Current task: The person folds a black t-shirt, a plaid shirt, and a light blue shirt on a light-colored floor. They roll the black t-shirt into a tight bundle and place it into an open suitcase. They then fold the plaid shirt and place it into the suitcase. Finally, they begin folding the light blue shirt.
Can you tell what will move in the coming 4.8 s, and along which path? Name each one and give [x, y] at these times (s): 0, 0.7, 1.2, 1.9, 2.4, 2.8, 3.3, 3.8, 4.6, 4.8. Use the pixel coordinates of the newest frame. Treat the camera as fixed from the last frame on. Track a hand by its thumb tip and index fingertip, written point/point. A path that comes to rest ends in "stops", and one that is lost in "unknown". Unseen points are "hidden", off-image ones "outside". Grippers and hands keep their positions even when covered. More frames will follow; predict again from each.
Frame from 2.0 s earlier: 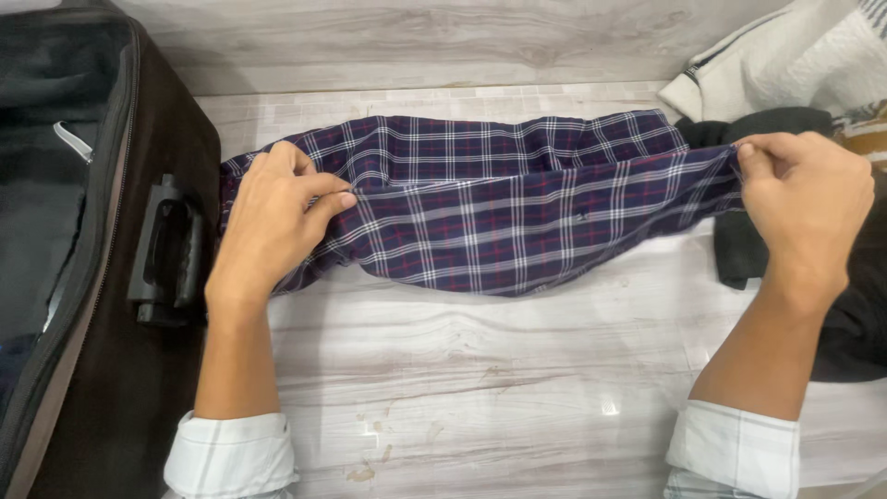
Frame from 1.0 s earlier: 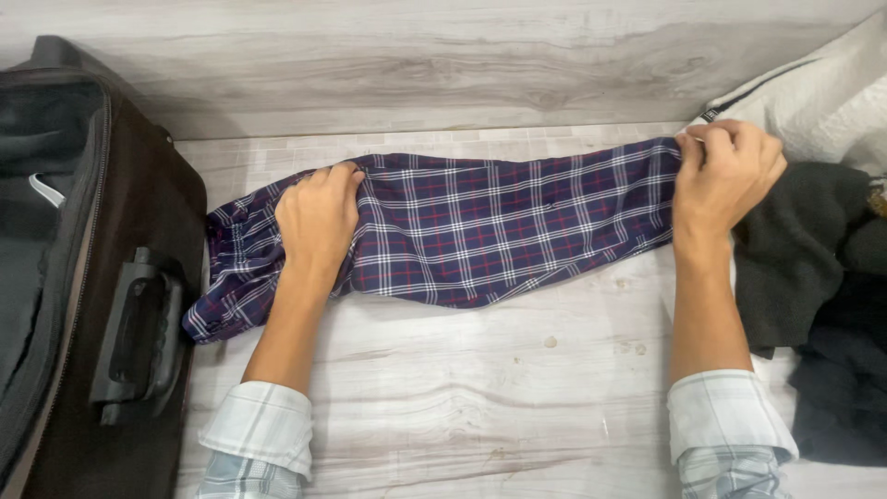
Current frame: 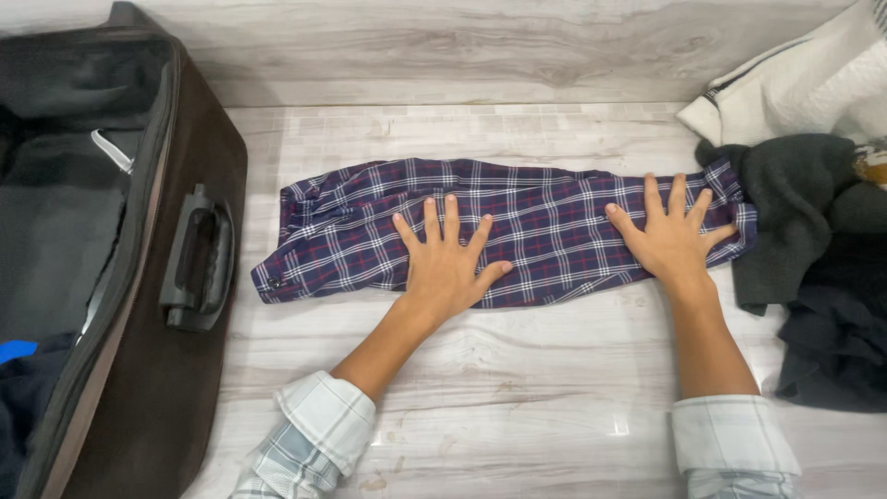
navy plaid garment: [499, 233] [491, 248] [483, 257] [482, 246] [481, 231] [486, 231] [466, 228] [459, 228] [477, 228] [475, 229]
left hand: [509, 266]/[486, 217] [325, 265]/[301, 237] [313, 214]/[306, 229] [338, 210]/[313, 190] [369, 213]/[356, 177] [480, 253]/[461, 204] [436, 252]/[414, 207] [436, 250]/[413, 208] [686, 306]/[660, 242] [692, 300]/[666, 242]
right hand: [610, 210]/[651, 180] [495, 195]/[501, 175] [508, 220]/[514, 203] [516, 180]/[522, 169] [514, 213]/[532, 174] [552, 219]/[575, 183] [568, 219]/[585, 182] [688, 214]/[709, 203] [718, 205]/[725, 198] [728, 211]/[737, 206]

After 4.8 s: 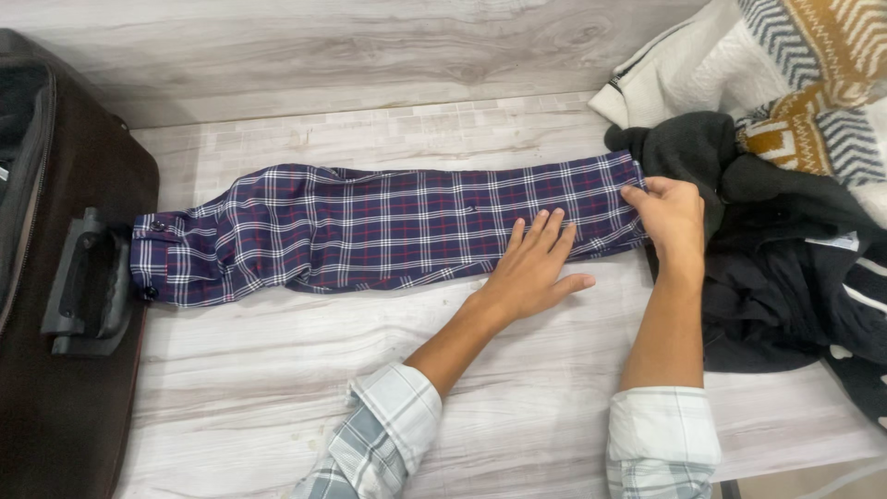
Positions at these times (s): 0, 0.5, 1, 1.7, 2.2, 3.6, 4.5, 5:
navy plaid garment: [391, 229] [381, 230] [331, 232] [339, 233] [344, 236] [378, 230] [398, 231] [326, 236]
left hand: [595, 279]/[573, 226] [476, 254]/[459, 217] [438, 203]/[438, 184] [455, 222]/[440, 187] [461, 228]/[441, 187] [424, 216]/[402, 179] [442, 248]/[418, 204] [304, 239]/[303, 207]
right hand: [625, 191]/[635, 186] [608, 162]/[623, 148] [451, 213]/[446, 200] [456, 235]/[461, 194] [522, 217]/[539, 205] [458, 246]/[455, 222] [508, 207]/[509, 168] [382, 197]/[384, 148]

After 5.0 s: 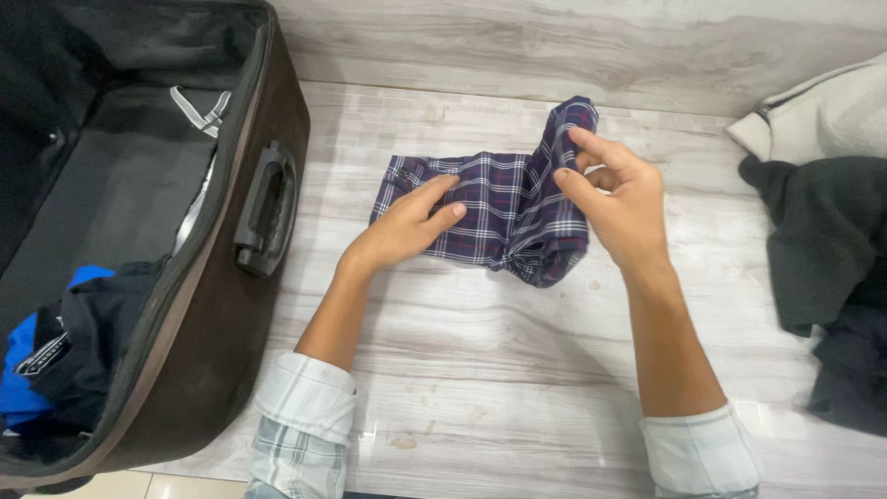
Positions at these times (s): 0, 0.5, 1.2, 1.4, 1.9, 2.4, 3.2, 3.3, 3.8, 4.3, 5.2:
navy plaid garment: [485, 208] [462, 188] [436, 201] [440, 203] [441, 208] [448, 209] [430, 172] [429, 169] [390, 192] [289, 189] outside
left hand: [464, 207]/[455, 179] [373, 151]/[407, 163] [397, 170]/[390, 147] [412, 182]/[418, 163] [425, 188]/[417, 163] [424, 190]/[416, 163] [415, 157]/[459, 159] [411, 173]/[448, 168] [360, 178]/[416, 167] [134, 139]/[272, 138] outside
right hand: [559, 180]/[571, 135] [404, 189]/[401, 156] [433, 186]/[418, 158] [432, 202]/[429, 161] [443, 192]/[449, 157] [475, 179]/[486, 166] [424, 191]/[423, 142] [419, 193]/[413, 149] [492, 143]/[538, 55] [430, 176]/[427, 105] outside

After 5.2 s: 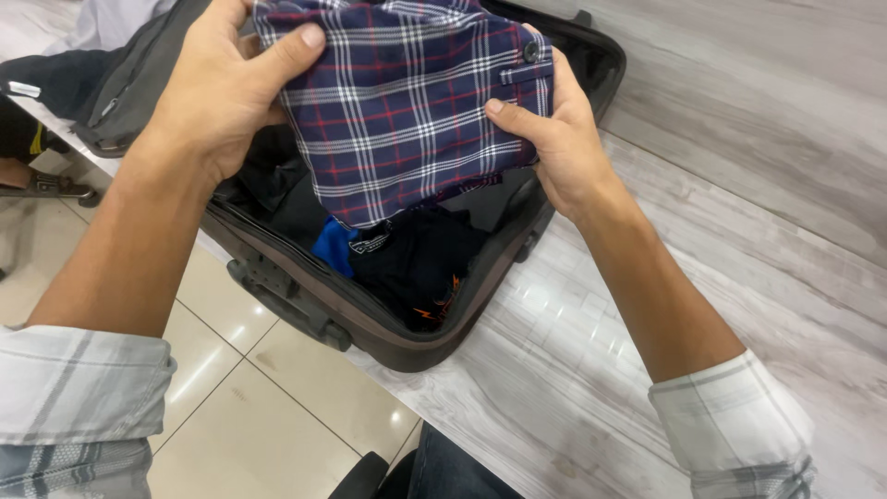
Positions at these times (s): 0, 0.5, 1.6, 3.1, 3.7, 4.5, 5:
navy plaid garment: [405, 108] [358, 145] [354, 219] [315, 171] stops
left hand: [309, 41]/outside [245, 139]/[229, 110] [286, 210]/[305, 158] [737, 274]/[732, 264] outside outside outside
right hand: [491, 107]/[511, 42] [378, 111]/[376, 34] [348, 189]/[335, 149] [757, 310]/[745, 285] outside outside unknown

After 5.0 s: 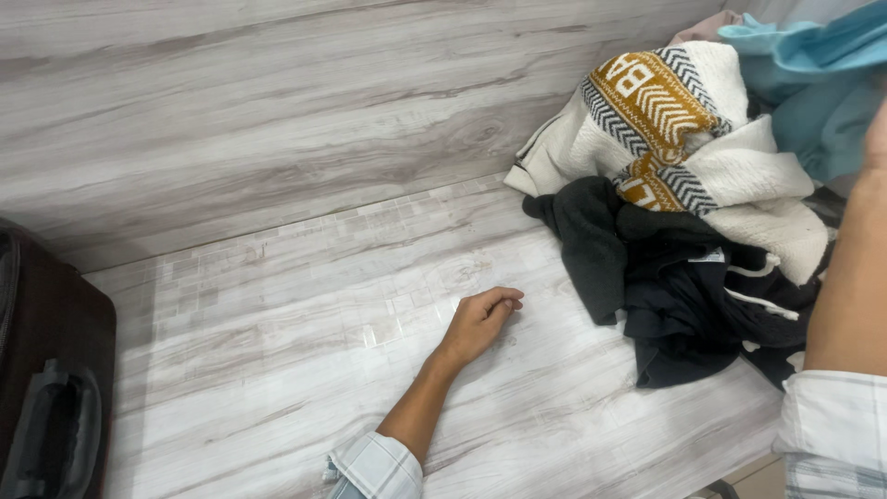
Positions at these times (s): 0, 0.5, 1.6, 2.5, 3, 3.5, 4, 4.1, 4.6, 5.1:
light blue shirt: [825, 90] hidden [288, 289] [235, 282] [305, 287] [342, 314] [328, 350] [327, 351] [325, 342] [317, 293]
left hand: [510, 302]/[522, 298] [521, 291]/[518, 257] [327, 278]/[320, 248] [260, 306]/[239, 266] [199, 280]/[208, 264] [194, 305]/[212, 281] [209, 386]/[246, 361] [215, 348]/[239, 322] [189, 288]/[194, 274] [151, 270]/[160, 257]

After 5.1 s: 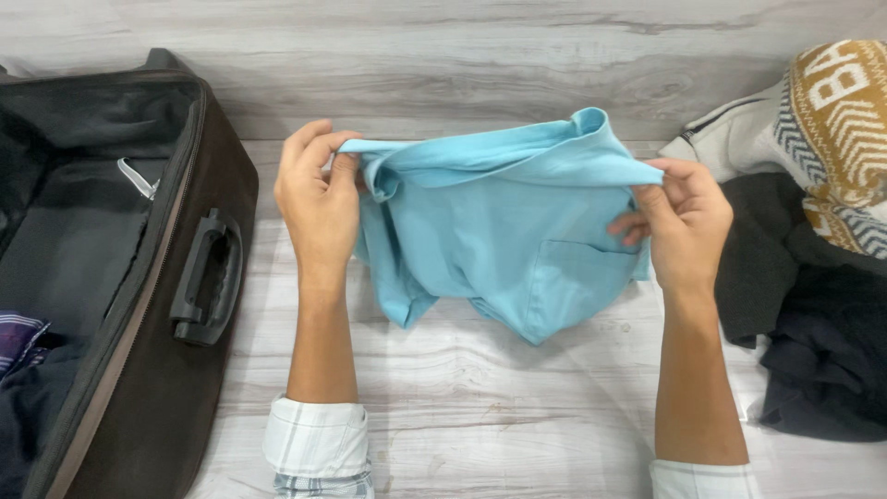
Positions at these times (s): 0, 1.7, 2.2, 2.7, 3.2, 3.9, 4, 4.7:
light blue shirt: [499, 222] [715, 248] [428, 299] [454, 289] [416, 273] [428, 279] [430, 276] [440, 277]
left hand: [348, 150]/[358, 139] [545, 450]/[568, 436] [316, 246]/[315, 233] [422, 218]/[407, 194] [352, 209]/[345, 189] [365, 220]/[362, 208] [364, 217]/[356, 211] [340, 186]/[330, 199]
right hand: [632, 176]/[635, 169] [601, 23]/outside [510, 203]/[502, 187] [612, 221]/[604, 216] [540, 281]/[560, 278] [600, 240]/[597, 225] [610, 230]/[614, 211] [645, 243]/[642, 251]

